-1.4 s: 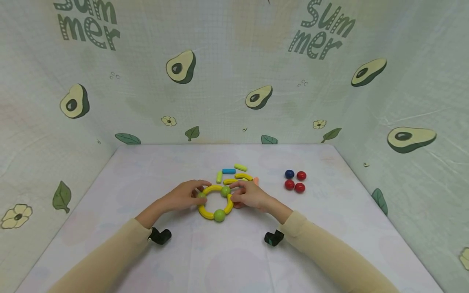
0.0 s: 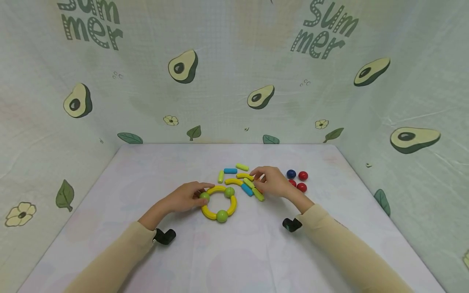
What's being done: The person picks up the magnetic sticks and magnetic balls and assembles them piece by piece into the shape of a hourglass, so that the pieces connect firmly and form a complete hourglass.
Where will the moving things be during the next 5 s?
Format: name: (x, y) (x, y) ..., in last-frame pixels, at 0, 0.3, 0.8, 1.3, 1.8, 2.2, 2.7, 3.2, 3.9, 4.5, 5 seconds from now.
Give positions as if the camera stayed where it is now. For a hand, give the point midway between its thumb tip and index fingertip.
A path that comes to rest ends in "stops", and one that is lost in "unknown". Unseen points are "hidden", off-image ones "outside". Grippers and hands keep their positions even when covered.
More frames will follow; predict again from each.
light green magnetic stick: (258, 195) (258, 195) (257, 193) (253, 185) (235, 179) (229, 180) (226, 179) (228, 181) (220, 181) (212, 180) (211, 180)
right hand: (253, 181) (254, 190) (257, 196) (253, 186) (234, 182) (228, 181) (225, 181) (227, 183) (220, 182) (211, 182) (210, 182)

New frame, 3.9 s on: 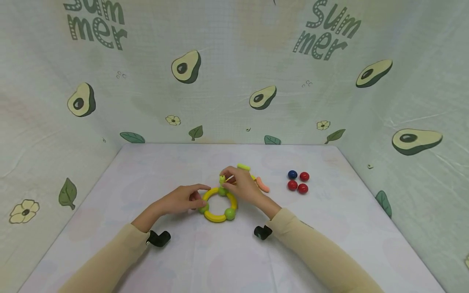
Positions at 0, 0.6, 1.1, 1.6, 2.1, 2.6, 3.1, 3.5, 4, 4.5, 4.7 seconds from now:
light green magnetic stick: (222, 181) (214, 180) (213, 180) (213, 181) (212, 181) (207, 181) stops
blue magnetic stick: (249, 190) (249, 190) (249, 190) (249, 190) (249, 190) (249, 190) (246, 188) (245, 192) (245, 193) (240, 184) (237, 184)
left hand: (208, 200) (206, 201) (206, 194) (211, 185) (211, 185) (207, 185) stops
right hand: (222, 182) (213, 182) (211, 181) (212, 181) (220, 181) (247, 183) (245, 191) (244, 194) (244, 194) (239, 187) (237, 185)

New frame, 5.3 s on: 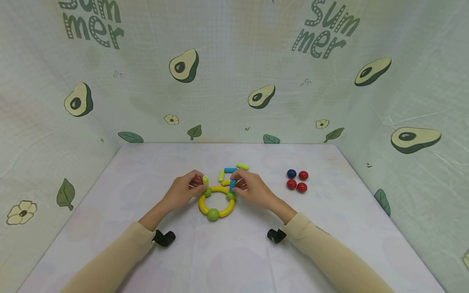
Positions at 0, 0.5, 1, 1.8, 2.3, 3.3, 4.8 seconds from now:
light green magnetic stick: (250, 183) (250, 183) (250, 183) (250, 183) (249, 184) (248, 186) (218, 207)
right hand: (232, 187) (232, 186) (233, 186) (253, 182) (248, 185) (248, 188) (218, 209)

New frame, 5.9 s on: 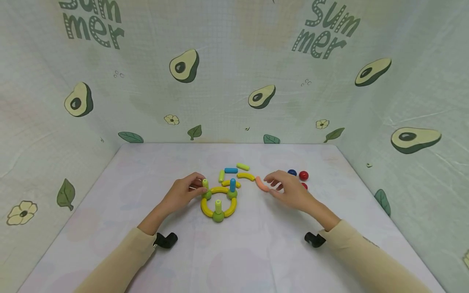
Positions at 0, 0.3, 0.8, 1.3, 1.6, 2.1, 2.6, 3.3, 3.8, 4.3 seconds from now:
light green magnetic stick: (206, 186) (206, 186) (206, 186) (206, 185) (206, 186) (208, 186) (212, 187) (218, 186) stops
red magnetic ball: (292, 185) (292, 185) (291, 184) (271, 177) (250, 177) (236, 177) (235, 176) (230, 176) stops
left hand: (206, 188) (206, 188) (207, 188) (206, 188) (206, 188) (208, 188) (212, 189) (219, 188) stops
right hand: (269, 188) (290, 182) (293, 187) (272, 181) (250, 179) (236, 179) (235, 178) (230, 179) stops

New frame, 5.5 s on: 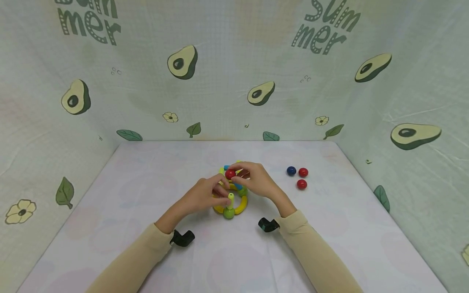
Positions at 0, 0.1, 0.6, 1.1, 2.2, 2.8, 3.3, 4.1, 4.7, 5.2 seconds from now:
red magnetic ball: (230, 174) (230, 174) (230, 177) (230, 183) stops
left hand: (230, 198) (229, 195) (228, 188) stops
right hand: (231, 176) (231, 176) (231, 180) (231, 185) (230, 187) (230, 185) (244, 175) (254, 174) (252, 172) (245, 162)

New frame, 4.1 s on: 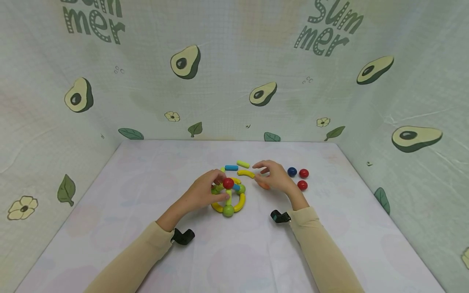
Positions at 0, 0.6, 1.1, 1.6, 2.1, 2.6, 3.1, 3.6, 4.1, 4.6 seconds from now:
light green magnetic stick: (243, 164) (243, 164) (243, 164) (245, 163) (246, 162) (241, 164) (239, 165) (232, 169) (229, 172) (228, 173)
right hand: (255, 174) (254, 172) (246, 163) (246, 164) (246, 164) (241, 164) (239, 166) (232, 170) stops

